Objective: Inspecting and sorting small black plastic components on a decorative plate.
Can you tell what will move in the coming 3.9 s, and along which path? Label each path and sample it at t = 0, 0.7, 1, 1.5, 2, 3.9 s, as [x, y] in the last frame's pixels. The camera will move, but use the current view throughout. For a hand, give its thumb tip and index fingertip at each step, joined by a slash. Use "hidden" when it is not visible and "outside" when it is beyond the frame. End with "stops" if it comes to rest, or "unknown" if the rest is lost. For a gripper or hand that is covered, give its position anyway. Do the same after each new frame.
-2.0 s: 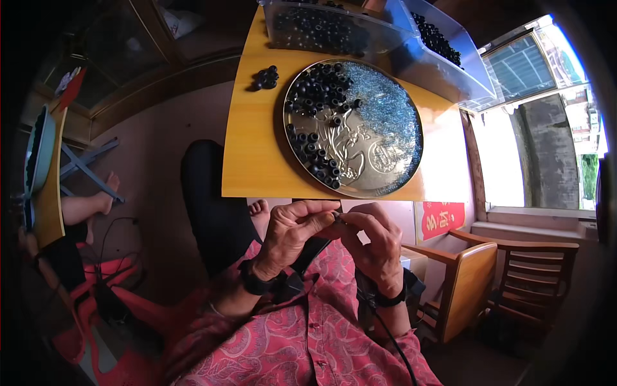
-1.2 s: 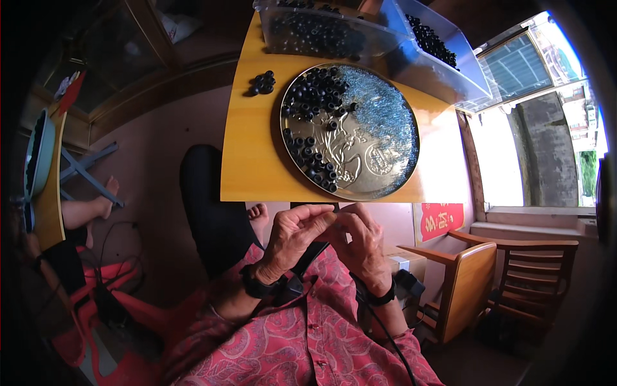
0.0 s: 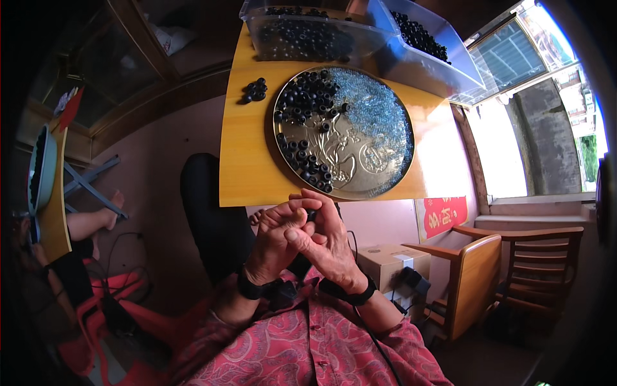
small black plastic cap: [311, 214] [312, 206] [311, 200] [312, 200] hidden [319, 205]
left hand: [305, 214]/[318, 202] [296, 207]/[316, 194] [295, 203]/[312, 189] [298, 201]/[309, 189] [309, 206]/[319, 195] [310, 206]/[320, 192]
right hand: [288, 233]/[308, 192] [293, 224]/[317, 183] [308, 225]/[331, 185] [322, 213]/[321, 197] [322, 216]/[324, 205] [323, 224]/[330, 211]

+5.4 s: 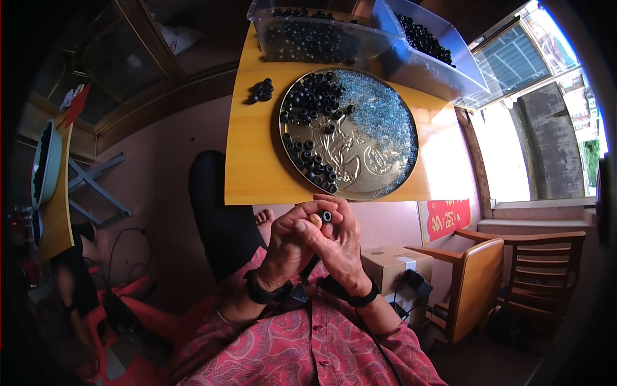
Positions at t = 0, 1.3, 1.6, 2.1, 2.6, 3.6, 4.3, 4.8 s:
small black plastic cap: [326, 216] [316, 211] [327, 214] [330, 203] hidden hidden hidden hidden
left hand: [306, 227]/[330, 209] [311, 214]/[319, 199] [333, 224]/[334, 201] [334, 208]/[339, 190] [320, 26]/[322, 33] [293, 138]/[300, 134] [289, 122]/[292, 114] [320, 147]/[323, 137]
right hand: [297, 224]/[320, 196] [325, 216]/[323, 194] [343, 206]/[328, 207] [348, 209]/[340, 207] [355, 215]/[346, 214] [351, 213]/[345, 211] [348, 214]/[344, 212] [346, 215]/[343, 211]

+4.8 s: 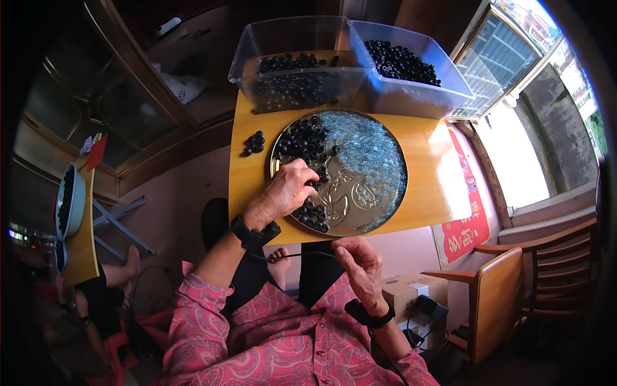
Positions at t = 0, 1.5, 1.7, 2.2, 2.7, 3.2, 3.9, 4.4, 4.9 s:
small black plastic cap: hidden [312, 232] [314, 240] [320, 246] [322, 247] [321, 246] [319, 247] [315, 245] [312, 244]
left hand: [312, 189]/[314, 179] [303, 234]/[311, 221] [307, 243]/[313, 231] [314, 248]/[321, 238] [314, 248]/[322, 238] [313, 247]/[321, 238] [311, 247]/[319, 239] [306, 244]/[315, 234] [303, 243]/[311, 233]
right hand: [340, 250]/[337, 247] [339, 244]/[340, 236] [363, 223]/[365, 216] [370, 213]/[370, 205] [372, 214]/[374, 206] [363, 226]/[369, 224] [379, 206]/[379, 198] [376, 204]/[376, 201] [325, 247]/[330, 239]

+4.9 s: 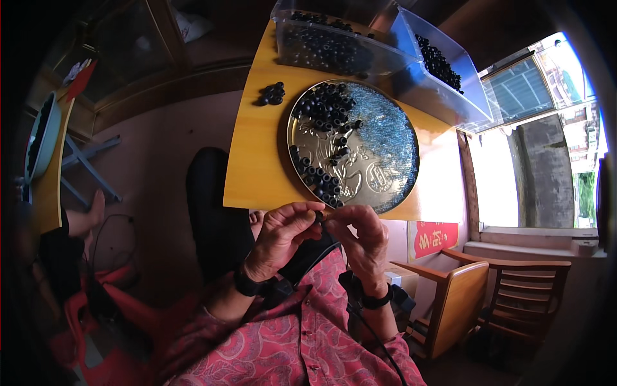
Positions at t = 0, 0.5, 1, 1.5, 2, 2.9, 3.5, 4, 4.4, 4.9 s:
left hand: [309, 214]/[319, 205] [316, 220]/[325, 215] [319, 229]/[327, 222] [304, 217]/[315, 214] [302, 215]/[313, 212] [318, 216]/[326, 200] [313, 216]/[326, 205] stops
right hand: [332, 222]/[340, 215] [329, 228]/[337, 217] [329, 232]/[336, 216] [328, 204]/[331, 199] [338, 169]/[340, 164] [336, 213]/[340, 203] [336, 215]/[339, 204] [336, 217]/[337, 206] [331, 221]/[333, 212] [329, 223]/[332, 213]

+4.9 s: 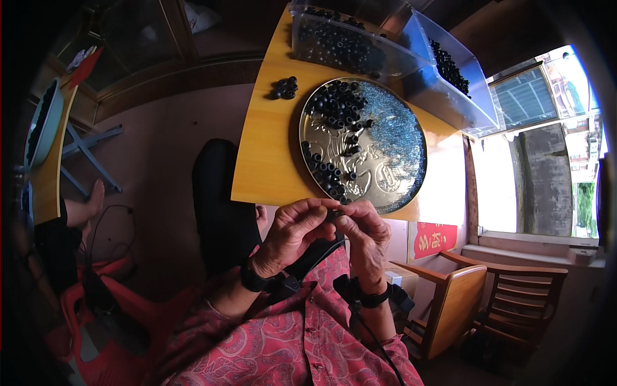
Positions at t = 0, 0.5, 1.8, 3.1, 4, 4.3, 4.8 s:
small black plastic cap: [333, 215] [333, 217] [332, 220] [333, 222] [334, 229] [332, 233] [331, 228]
left hand: [321, 210]/[336, 203] [322, 212]/[332, 204] [318, 211]/[331, 209] [321, 215]/[331, 211] [327, 224]/[335, 219] [326, 228]/[333, 224] [325, 225]/[331, 218]
right hand: [339, 220]/[342, 211] [339, 221]/[342, 214] [342, 223]/[346, 218] [340, 227]/[344, 220] [341, 237]/[345, 231] stops

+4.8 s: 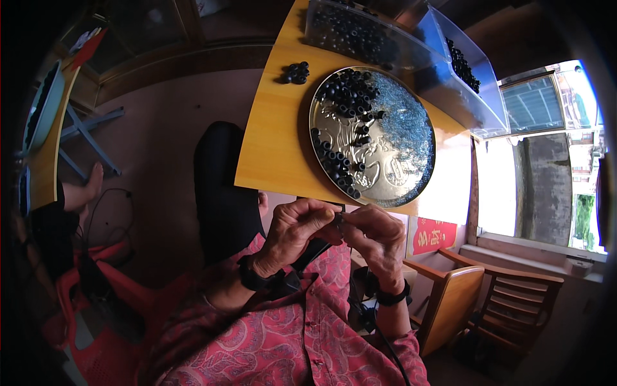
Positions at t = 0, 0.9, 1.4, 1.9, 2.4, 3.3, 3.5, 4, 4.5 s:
small black plastic cap: [337, 219] [335, 215] [329, 214] [323, 212] [317, 211] hidden hidden hidden hidden
left hand: [331, 215]/[337, 209] [329, 216]/[336, 208] [329, 215]/[333, 203] [327, 219]/[332, 209] [307, 204]/[321, 199] [368, 17]/[375, 20] outside [358, 122]/[357, 120] [355, 171]/[356, 160]
right hand: [347, 228]/[348, 222] [339, 228]/[344, 216] [336, 227]/[341, 215] [331, 229]/[337, 218] [341, 219]/[340, 210] [349, 222]/[349, 215] [351, 222]/[350, 214] stops

